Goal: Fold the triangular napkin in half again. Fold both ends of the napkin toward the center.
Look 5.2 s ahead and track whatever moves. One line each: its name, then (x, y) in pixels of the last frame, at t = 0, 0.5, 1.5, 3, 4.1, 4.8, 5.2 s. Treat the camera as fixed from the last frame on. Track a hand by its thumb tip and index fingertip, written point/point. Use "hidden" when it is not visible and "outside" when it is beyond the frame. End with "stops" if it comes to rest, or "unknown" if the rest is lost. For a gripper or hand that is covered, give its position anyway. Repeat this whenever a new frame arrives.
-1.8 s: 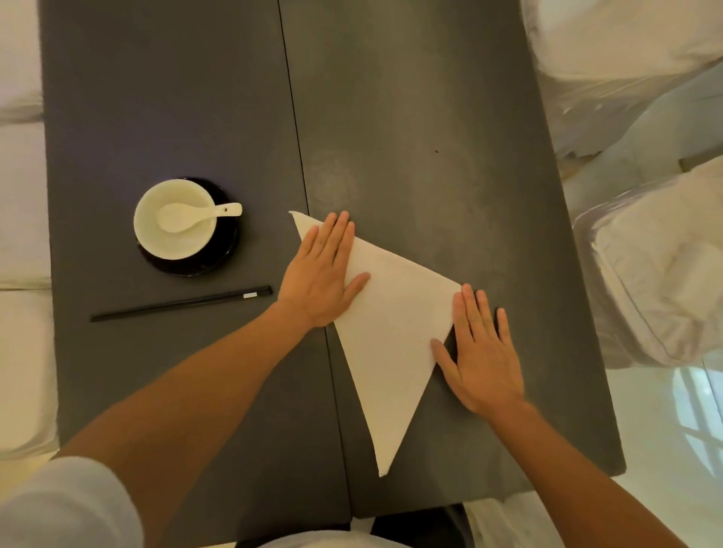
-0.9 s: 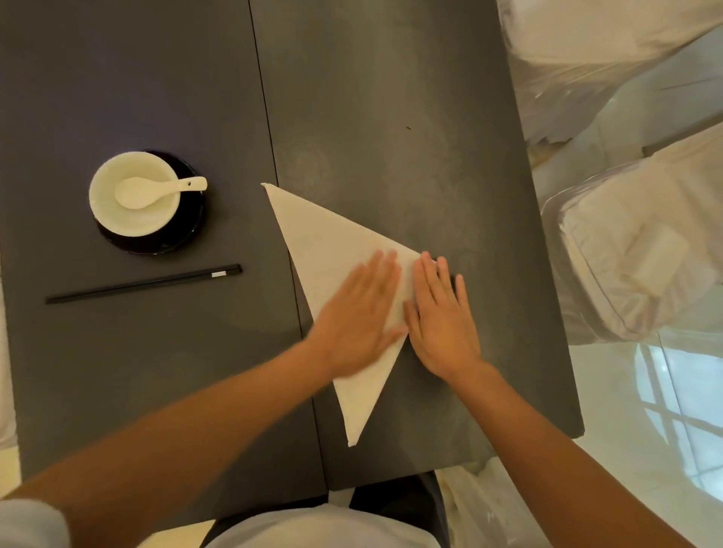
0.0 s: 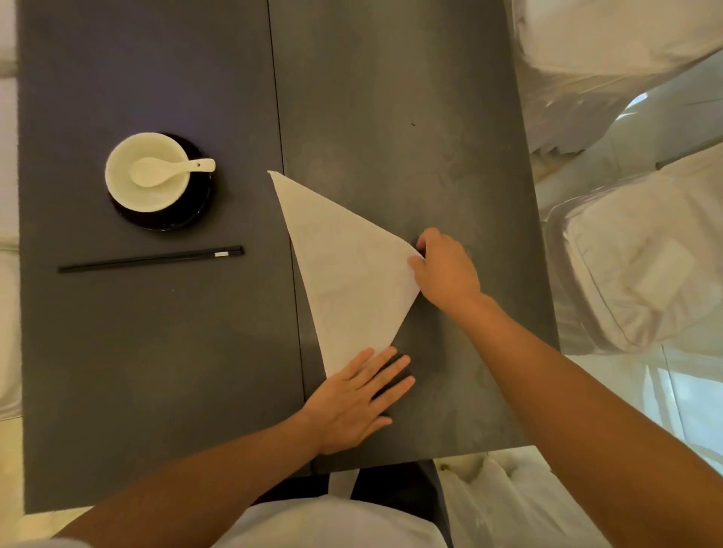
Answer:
white cloth napkin: (350, 277) (396, 247) (404, 256) (415, 303) (414, 321) (410, 326) (409, 326)
left hand: (392, 413)/(407, 369) (410, 374)/(421, 330) (367, 175)/(387, 137) (357, 334)/(371, 320) (369, 392)/(366, 389) (369, 409)/(364, 402) (374, 405)/(364, 405)
right hand: (416, 256)/(423, 248) (461, 242)/(466, 245) (425, 202)/(423, 201) (499, 290)/(490, 284) (491, 290)/(488, 285) (490, 289)/(495, 289) (510, 296)/(494, 288)

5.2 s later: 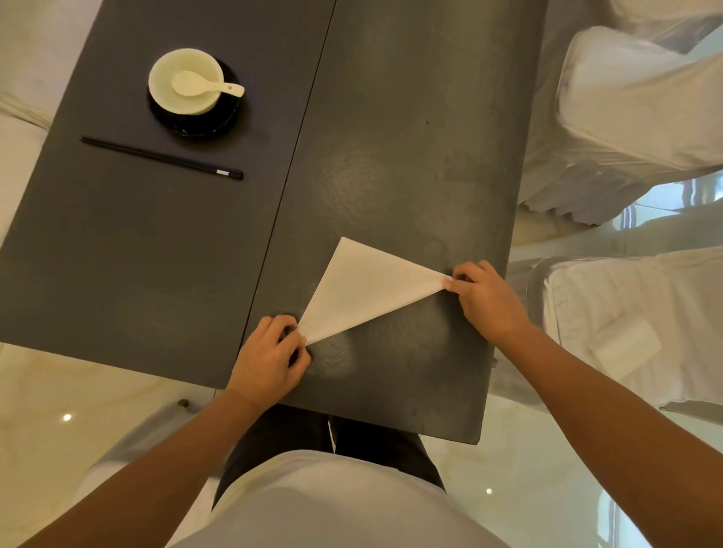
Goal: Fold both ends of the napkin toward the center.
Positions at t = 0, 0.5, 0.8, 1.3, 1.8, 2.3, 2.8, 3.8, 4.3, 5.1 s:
white cloth napkin: (361, 288) (361, 290) (362, 291) (364, 285) (364, 285) (364, 285) (364, 285) (379, 246) (368, 248) (371, 248)
left hand: (305, 346)/(297, 345) (314, 325)/(305, 332) (310, 323)/(302, 329) (378, 289)/(367, 251) (380, 285)/(367, 247) (393, 277)/(366, 241) (395, 287)/(385, 247) (329, 265)/(335, 227) (415, 248)/(412, 213) (347, 228)/(330, 190)
right hand: (463, 296)/(451, 285) (355, 283)/(360, 244) (341, 280)/(351, 244) (351, 277)/(364, 234) (380, 290)/(406, 260) (413, 309)/(445, 281) (413, 309)/(445, 281) (408, 316)/(444, 288) (418, 253)/(415, 254) (388, 245)/(410, 211)

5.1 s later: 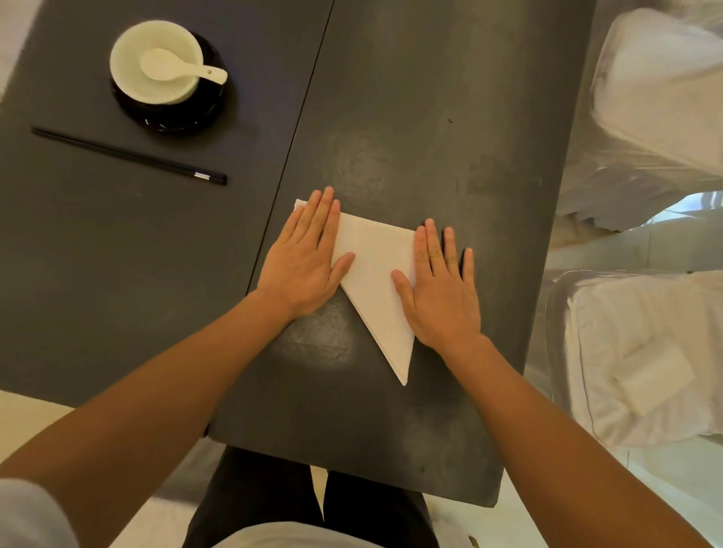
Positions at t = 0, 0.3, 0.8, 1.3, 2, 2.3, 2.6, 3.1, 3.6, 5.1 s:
white cloth napkin: (375, 269) (375, 269) (375, 269) (375, 269) (373, 272) (370, 268) (370, 266) (362, 254) (354, 264) (351, 267)
left hand: (350, 248)/(330, 201) (343, 242)/(326, 199) (329, 254)/(327, 213) (329, 250)/(323, 207) (360, 299)/(372, 273) (336, 323)/(352, 290) (358, 322)/(355, 286) (349, 301)/(358, 285) (331, 258)/(328, 274) (318, 259)/(319, 264)
right hand: (398, 270)/(426, 229) (398, 270)/(426, 229) (308, 331)/(340, 288) (337, 392)/(386, 353) (396, 354)/(428, 338) (396, 350)/(405, 315) (423, 333)/(405, 291) (410, 277)/(396, 259) (396, 272)/(394, 280) (391, 267)/(399, 279)

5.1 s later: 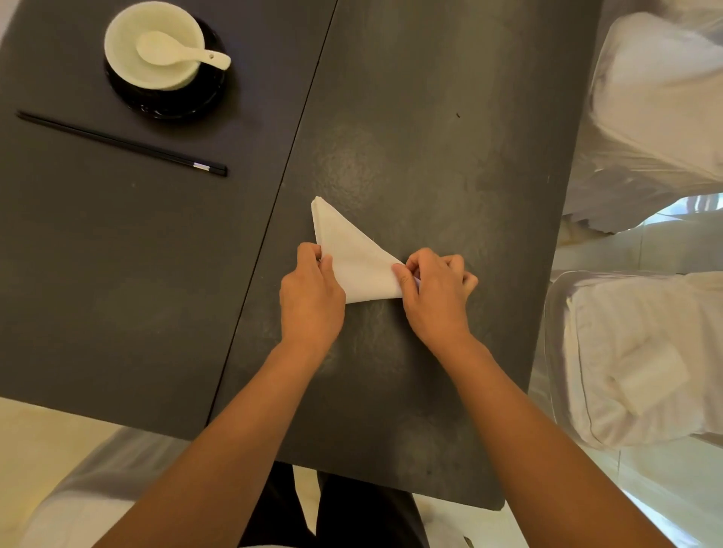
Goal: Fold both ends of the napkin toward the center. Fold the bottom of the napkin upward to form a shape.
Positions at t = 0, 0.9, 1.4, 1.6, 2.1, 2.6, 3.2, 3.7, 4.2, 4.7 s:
left hand: (324, 254)/(324, 260) (396, 348)/(381, 294) (380, 337)/(358, 284) (384, 336)/(361, 283) (372, 338)/(362, 285) (373, 333)/(349, 283) (376, 330)/(338, 280) (368, 327)/(331, 282) (365, 327)/(329, 282) (366, 316)/(340, 285)
right hand: (398, 263)/(406, 276) (396, 251)/(412, 269) (406, 255)/(428, 265) (451, 271)/(452, 270) (346, 338)/(375, 291) (371, 334)/(404, 293) (386, 316)/(415, 285) (357, 303)/(330, 265) (349, 259)/(323, 208) (330, 213)/(340, 167)

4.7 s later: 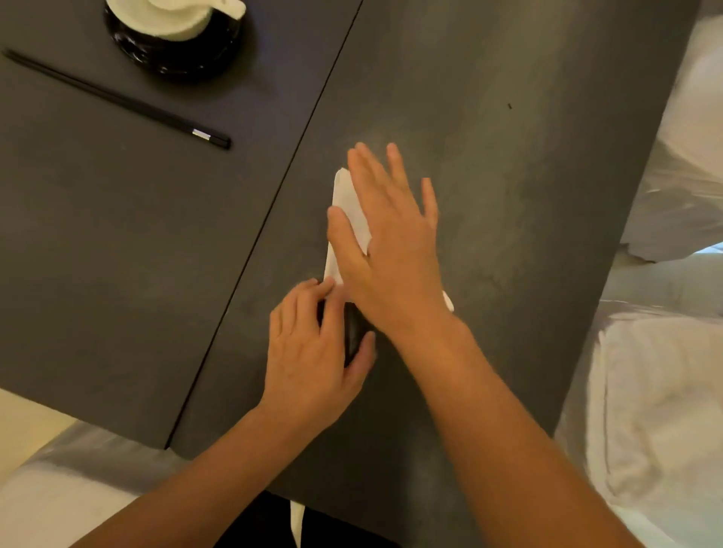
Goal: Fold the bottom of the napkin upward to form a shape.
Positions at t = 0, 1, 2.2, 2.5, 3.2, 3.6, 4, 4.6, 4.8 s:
white cloth napkin: (373, 254) (379, 259) (418, 287) (402, 279) (406, 281) (368, 313) (346, 350) (150, 258) (84, 213)
left hand: (369, 333)/(344, 292) (344, 292)/(390, 223) (383, 388)/(367, 317) (419, 432)/(394, 357) (389, 235)/(404, 208) (327, 300)/(309, 279) (297, 359)/(289, 345) (24, 250)/(48, 232) outside
right hand: (339, 207)/(358, 152) (353, 290)/(406, 261) (407, 211)/(444, 149) (356, 203)/(397, 131) (371, 340)/(424, 322) (395, 357)/(424, 352) (385, 393)/(406, 385) (200, 337)/(211, 300) (139, 299)/(136, 260)

